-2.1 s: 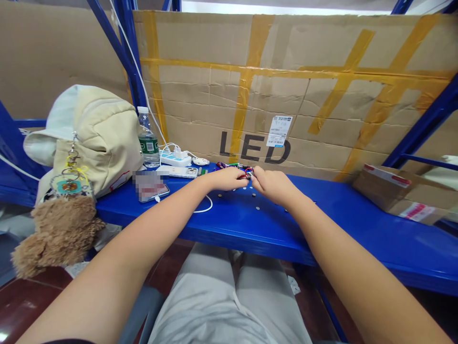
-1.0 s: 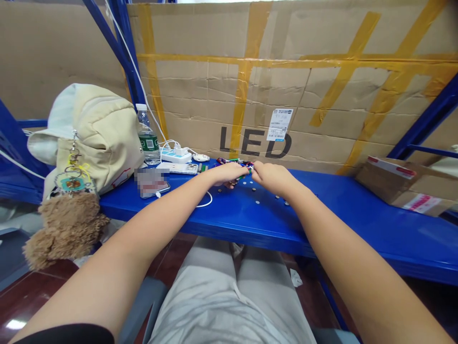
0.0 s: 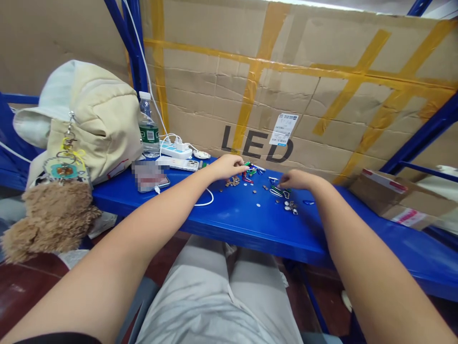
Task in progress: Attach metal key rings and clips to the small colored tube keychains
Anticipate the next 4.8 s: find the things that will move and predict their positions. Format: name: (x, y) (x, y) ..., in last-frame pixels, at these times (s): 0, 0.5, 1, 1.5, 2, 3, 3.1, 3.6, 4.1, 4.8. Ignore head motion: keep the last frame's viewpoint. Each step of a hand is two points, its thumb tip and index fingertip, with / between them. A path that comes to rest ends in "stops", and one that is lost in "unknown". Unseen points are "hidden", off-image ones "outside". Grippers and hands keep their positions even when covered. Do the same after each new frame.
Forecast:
green tube keychain: (247, 164) (246, 163) (249, 170) (246, 172) (245, 171) (248, 173) (248, 173) (247, 174) (250, 168) (235, 161)
small metal carabiner clip: (276, 187) (274, 177) (261, 172) (257, 174) (255, 175) (255, 169) (254, 169) (254, 169) (255, 169) hidden
left hand: (250, 168)/(242, 172) (248, 169)/(247, 168) (257, 174)/(258, 173) (257, 175)/(247, 181) (256, 174)/(243, 179) (245, 181)/(249, 178) (245, 180)/(249, 179) (243, 181)/(248, 182) (250, 178)/(252, 175) (229, 161)/(228, 161)
right hand: (278, 184)/(279, 185) (274, 176)/(278, 177) (252, 179)/(255, 180) (252, 181)/(253, 178) (253, 180)/(255, 187) (254, 173)/(255, 179) (253, 173)/(254, 179) (253, 172)/(257, 176) (254, 173)/(254, 179) (256, 177)/(258, 183)

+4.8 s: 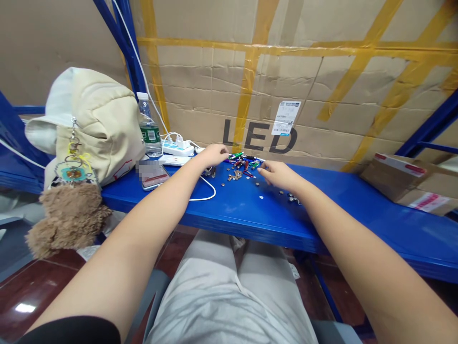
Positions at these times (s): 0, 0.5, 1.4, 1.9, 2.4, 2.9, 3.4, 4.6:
red tube keychain: hidden (230, 159) (249, 165) (249, 164) (247, 164) (245, 166) (246, 167) (249, 174)
left hand: (230, 155)/(229, 156) (230, 160)/(230, 161) (250, 175)/(254, 171) (251, 172)/(254, 169) (242, 168)/(249, 167) (242, 169)/(246, 166) (244, 171)/(247, 169) (246, 176)/(251, 169)
right hand: (258, 169)/(260, 176) (255, 184)/(254, 183) (255, 167)/(252, 165) (255, 164)/(252, 165) (256, 168)/(253, 166) (249, 178)/(248, 178) (249, 179)/(254, 181) (275, 187)/(276, 184)

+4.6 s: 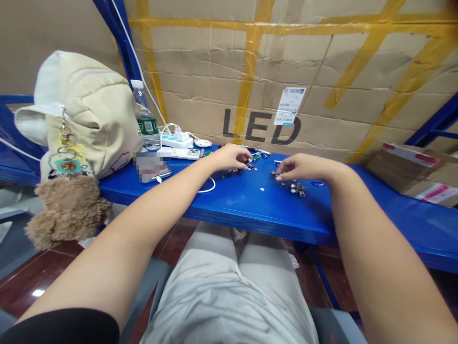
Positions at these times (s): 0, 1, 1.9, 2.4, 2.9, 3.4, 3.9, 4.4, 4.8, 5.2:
green tube keychain: hidden hidden hidden hidden hidden (237, 142) (240, 148) (244, 151) stops
left hand: (246, 168)/(252, 160) (244, 167)/(251, 161) (245, 166)/(251, 161) (246, 169)/(251, 162) (250, 169)/(261, 152) (236, 149)/(238, 133) (238, 154)/(242, 138) (242, 163)/(250, 152) stops
right hand: (276, 179)/(277, 176) (252, 183)/(249, 181) (254, 181)/(250, 182) (250, 175)/(250, 176) (256, 161)/(253, 158) (237, 171)/(232, 171) (235, 173)/(232, 174) (247, 156)/(249, 155) (247, 158)/(248, 156) (251, 157)/(246, 155)

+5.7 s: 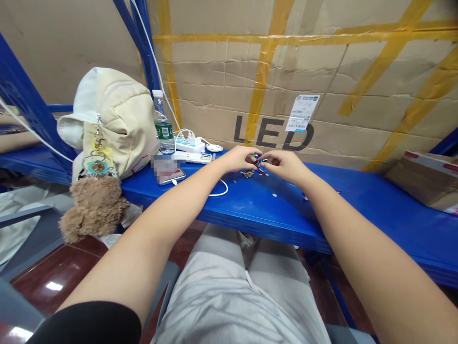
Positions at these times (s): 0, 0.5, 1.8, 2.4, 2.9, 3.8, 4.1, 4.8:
left hand: (256, 169)/(263, 158) (255, 167)/(263, 156) (256, 167)/(262, 157) (257, 167)/(262, 160) (258, 158)/(263, 157) (242, 160)/(251, 160) (245, 162)/(251, 163) (247, 164)/(250, 168)
right hand: (263, 165)/(258, 162) (262, 165)/(258, 163) (262, 164)/(258, 161) (261, 163)/(259, 161) (262, 163)/(259, 155) (281, 173)/(280, 172) (298, 176)/(299, 177) (304, 181)/(310, 180)

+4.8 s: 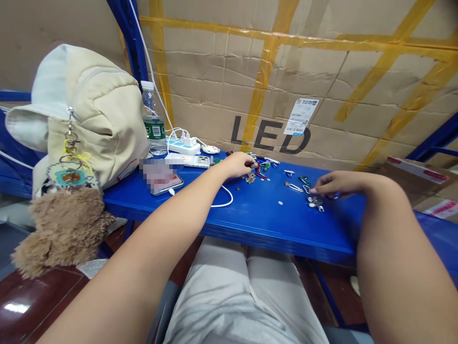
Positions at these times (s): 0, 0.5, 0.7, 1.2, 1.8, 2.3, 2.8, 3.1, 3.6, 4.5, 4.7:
blue tube keychain: (253, 165) (255, 167) (255, 166) (264, 169) (265, 173) (265, 172) (266, 167) (266, 169) (260, 165) (268, 163) (270, 169)
silver carabiner clip: (294, 187) (294, 187) (294, 187) (294, 187) (294, 187) (294, 187) (294, 187) (294, 187) (294, 187) (278, 167) (278, 174)
left hand: (250, 169)/(252, 173) (250, 170)/(254, 174) (251, 170)/(254, 173) (266, 175)/(262, 179) (267, 176)/(260, 182) (268, 173)/(262, 180) (268, 171)/(262, 177) (266, 173)/(258, 180) (264, 168)/(260, 172) (270, 170)/(270, 166) (274, 171)/(271, 174)
right hand: (308, 187)/(311, 185) (307, 197)/(306, 199) (297, 185)/(296, 187) (267, 170)/(273, 170) (270, 177)/(270, 175) (267, 170)/(270, 173) (265, 163)/(273, 172) (267, 166)/(272, 178) (299, 152)/(296, 162) (275, 170)/(280, 179) (275, 170)/(277, 180)

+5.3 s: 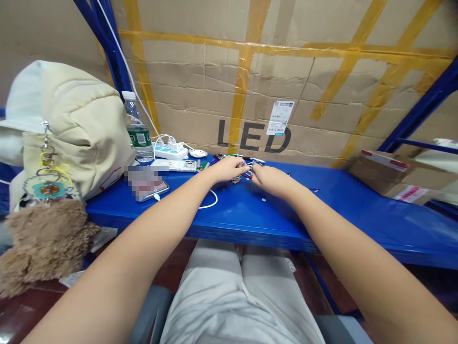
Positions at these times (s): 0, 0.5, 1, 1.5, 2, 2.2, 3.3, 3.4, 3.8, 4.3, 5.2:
blue tube keychain: (247, 169) (243, 173) (246, 173) (247, 171) (232, 163) hidden hidden hidden hidden hidden hidden
green tube keychain: hidden hidden hidden hidden hidden hidden (207, 172) (209, 168) (241, 163) stops
left hand: (251, 168)/(239, 173) (245, 180)/(239, 180) (247, 177)/(239, 181) (252, 175)/(245, 177) (232, 158)/(234, 156) (226, 152)/(226, 144) (202, 176)/(205, 172) (210, 173)/(211, 168) (237, 179)/(240, 174) (235, 176)/(238, 172) (232, 176)/(235, 171)
right hand: (251, 175)/(253, 176) (250, 173)/(251, 178) (251, 171)/(251, 177) (251, 171)/(251, 177) (258, 169)/(263, 174) (256, 172)/(261, 176) (242, 184)/(241, 185) (243, 184)/(242, 186) (246, 171)/(245, 170) (245, 172)/(240, 167) (243, 173)/(240, 172)

